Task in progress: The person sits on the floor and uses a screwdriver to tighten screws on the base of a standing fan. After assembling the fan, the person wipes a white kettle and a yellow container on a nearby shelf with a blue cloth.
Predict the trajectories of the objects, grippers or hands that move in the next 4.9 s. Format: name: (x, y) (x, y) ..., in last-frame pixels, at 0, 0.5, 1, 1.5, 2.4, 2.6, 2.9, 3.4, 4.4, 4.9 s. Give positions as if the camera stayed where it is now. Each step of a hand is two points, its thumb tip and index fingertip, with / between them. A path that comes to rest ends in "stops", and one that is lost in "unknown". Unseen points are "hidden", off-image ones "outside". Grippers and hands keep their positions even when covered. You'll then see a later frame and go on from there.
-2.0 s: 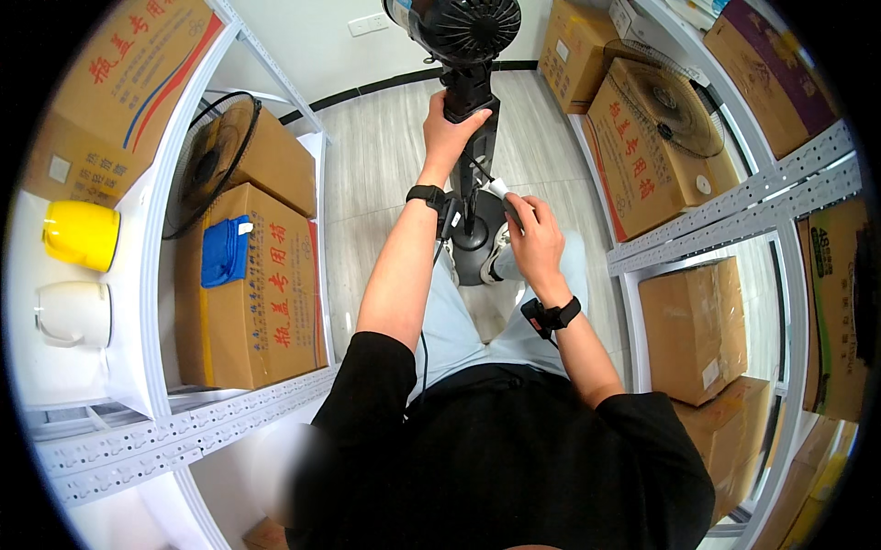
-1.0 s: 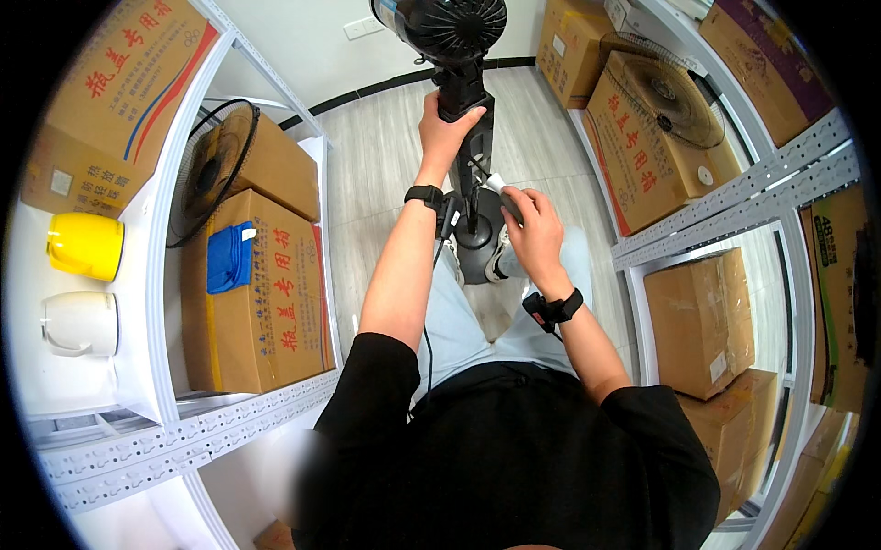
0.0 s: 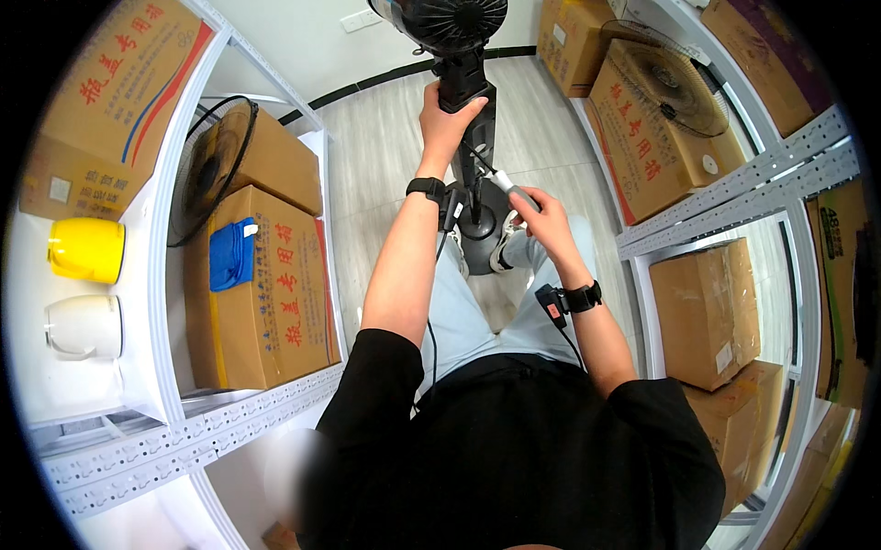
gray and white screwdriver: (505, 183) (504, 206) (493, 203) (492, 204) (496, 199) (494, 200) (494, 201) (498, 199) (498, 200) (527, 200)
left hand: (485, 100)/(449, 83) (486, 100)/(450, 84) (483, 100)/(449, 84) (482, 100)/(446, 84) (483, 101)/(447, 84) (485, 101)/(448, 84) (484, 102)/(444, 78) (477, 173)/(456, 146) (478, 168)/(457, 150) (477, 145)/(451, 121)
right hand: (513, 197)/(512, 193) (508, 220)/(511, 213) (498, 213)/(501, 208) (499, 208)/(496, 211) (500, 213)/(508, 198) (498, 214)/(505, 203) (498, 212)/(501, 208) (501, 211)/(509, 199) (498, 214)/(509, 201) (527, 216)/(537, 203)

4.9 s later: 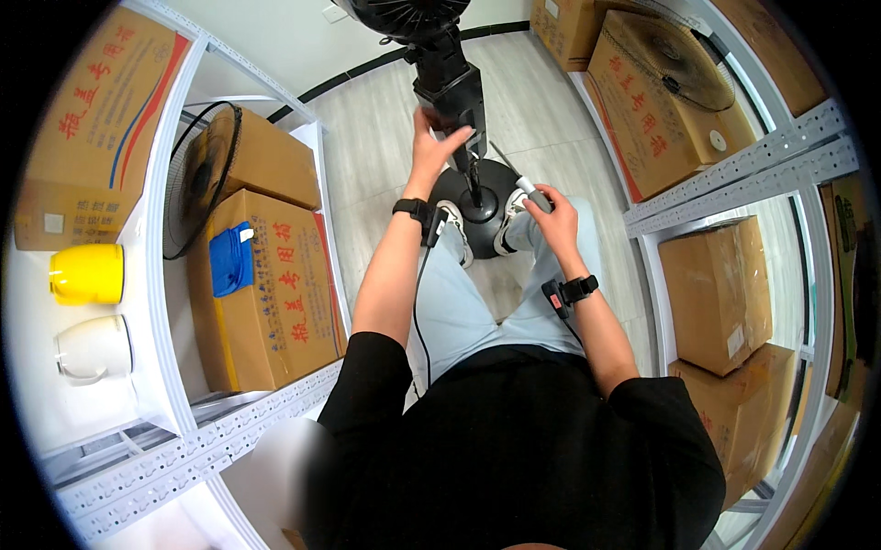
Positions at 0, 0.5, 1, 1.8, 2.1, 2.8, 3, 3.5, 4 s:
gray and white screwdriver: (526, 186) (516, 167) (519, 165) (519, 167) (519, 164) (507, 210) (497, 204) (488, 205) (489, 202)
left hand: (469, 130)/(441, 107) (473, 101)/(440, 88) stops
right hand: (527, 202)/(537, 188) (519, 186)/(528, 169) (520, 176)/(525, 169) (529, 167)/(522, 174) (523, 176)/(532, 165) (510, 217)/(515, 215) (499, 215)/(503, 212) (489, 215)/(495, 210) (489, 215)/(499, 203)

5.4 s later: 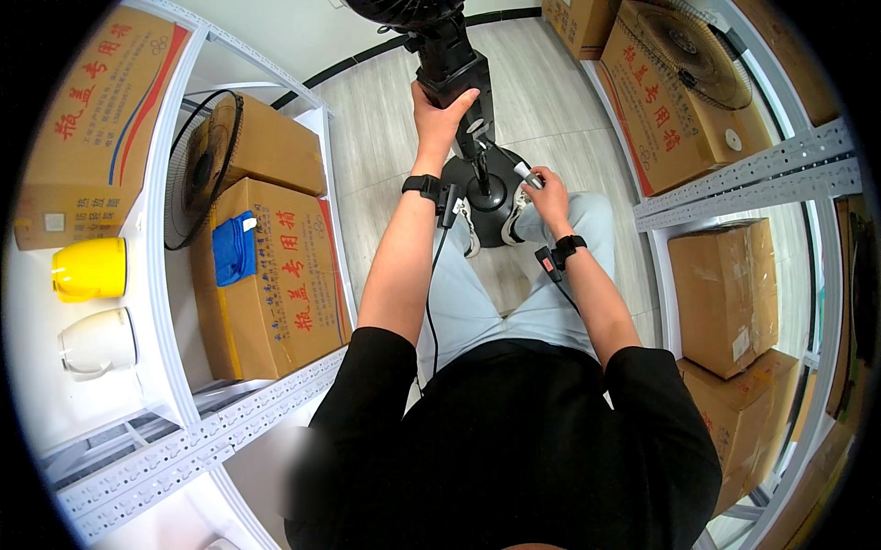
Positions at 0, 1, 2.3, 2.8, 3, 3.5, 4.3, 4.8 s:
gray and white screwdriver: (523, 170) (523, 170) (552, 185) (557, 191) (551, 192) (465, 167) (268, 323) (286, 319)
left hand: (478, 90)/(443, 77) (478, 91)/(444, 78) (464, 88)/(434, 68) (440, 112)/(424, 95) (439, 124)/(431, 109) (449, 126)/(458, 130) (242, 315)/(251, 313) (256, 317)/(261, 324)
right hand: (522, 186)/(534, 173) (525, 180)/(527, 175) (556, 190)/(549, 191) (563, 197)/(556, 195) (556, 200)/(547, 194) (478, 180)/(474, 157) (405, 182)/(401, 183) (378, 166)/(376, 168)

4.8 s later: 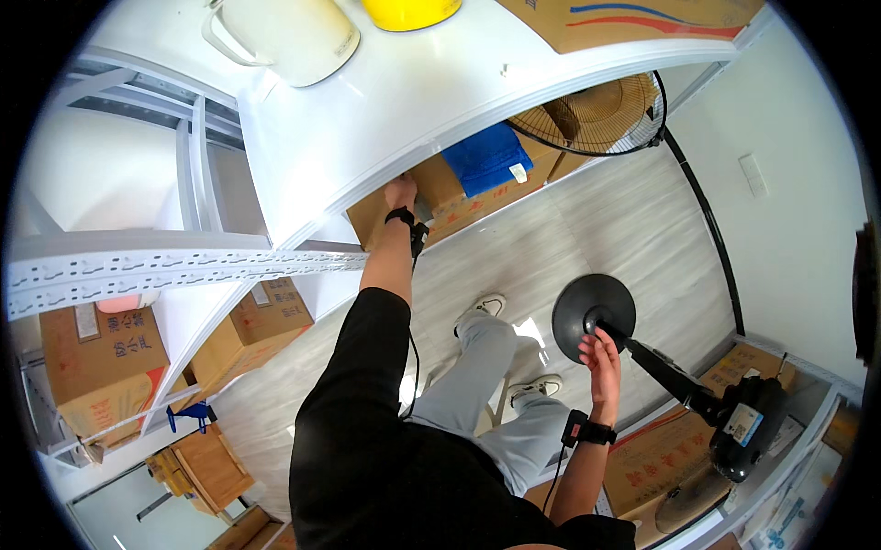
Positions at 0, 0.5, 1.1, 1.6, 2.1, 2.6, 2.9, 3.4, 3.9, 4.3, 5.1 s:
blue cloth: (487, 161) (487, 161) (487, 161) (487, 161) (487, 161) (487, 161) (487, 161) (487, 183) (525, 166) outside (146, 46)
white kettle: (289, 34) (289, 34) (289, 34) (289, 34) (291, 28) (279, 66) (269, 71) (285, 51) (279, 63) (279, 63) (289, 95)
left hand: (407, 170)/(400, 172) (455, 233)/(454, 221) (411, 268)/(409, 212) (265, 27)/(222, 45) (253, 11)/(242, 20) (217, 68)/(211, 74) (208, 81)/(201, 88) (214, 73)/(208, 72) (274, 56)/(243, 8) (454, 159)/(467, 98) (238, 72)/(226, 66)
right hand: (598, 342)/(595, 329) (577, 296)/(566, 278) (535, 269)/(517, 242) (544, 184)/(532, 169) (528, 190)/(522, 190) (504, 187)/(508, 196) (498, 168)/(510, 178) (506, 158)/(508, 165) (560, 176)/(559, 167) (566, 95)/(551, 78) (222, 73)/(194, 44)

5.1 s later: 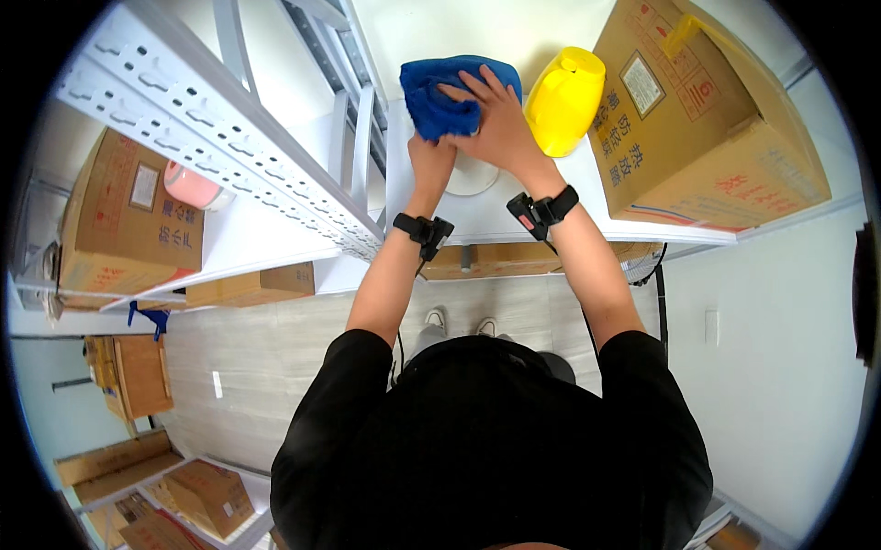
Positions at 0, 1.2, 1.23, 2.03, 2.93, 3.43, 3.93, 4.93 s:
blue cloth: (454, 94) (498, 151) (494, 148) (506, 139) (532, 136) (533, 142) (537, 144) (524, 149)
white kettle: (465, 162) (468, 127) (467, 126) (466, 130) (476, 144) (477, 142) (473, 143) (468, 141)
left hand: (449, 125)/(439, 109) (451, 114)/(436, 97) (451, 115)/(436, 99) (444, 110)/(435, 95) (427, 101)/(444, 101) (440, 135)/(425, 128) (456, 123)/(433, 108) (450, 94)/(455, 89)
right hand: (452, 131)/(447, 91) (482, 185)/(497, 152) (480, 182)/(496, 148) (496, 153)/(513, 130) (518, 143)/(517, 133) (524, 139)/(520, 133) (519, 151)/(516, 142) (502, 152)/(505, 144)

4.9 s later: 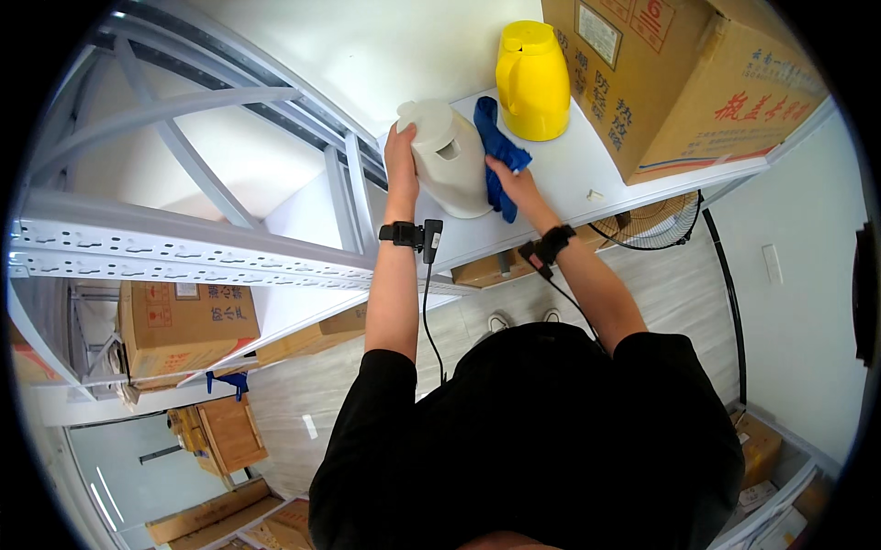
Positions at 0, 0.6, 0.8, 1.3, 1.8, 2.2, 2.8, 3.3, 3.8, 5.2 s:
blue cloth: (498, 151) (499, 148) (499, 159) (464, 119) (489, 152) (455, 117) (488, 159) (479, 98) (479, 127) (457, 123)
white kettle: (449, 159) (451, 158) (446, 163) (453, 169) (441, 155) (438, 159) (434, 157) (442, 157) (433, 159) (417, 100)
left hand: (410, 124)/(416, 114) (406, 126)/(415, 116) (401, 125)/(409, 115) (443, 143)/(389, 131) (417, 140)/(386, 127) (416, 131)/(387, 127) (399, 132)/(381, 130) (399, 132)/(378, 128) (379, 141)/(356, 145) (440, 140)/(391, 124)
right hand: (488, 157)/(490, 146) (488, 152)/(487, 147) (488, 170)/(491, 154) (460, 153)/(462, 119) (482, 161)/(484, 148) (451, 150)/(454, 119) (482, 167)/(484, 152) (469, 108)/(476, 89) (467, 133)/(474, 108) (442, 125)/(460, 99)

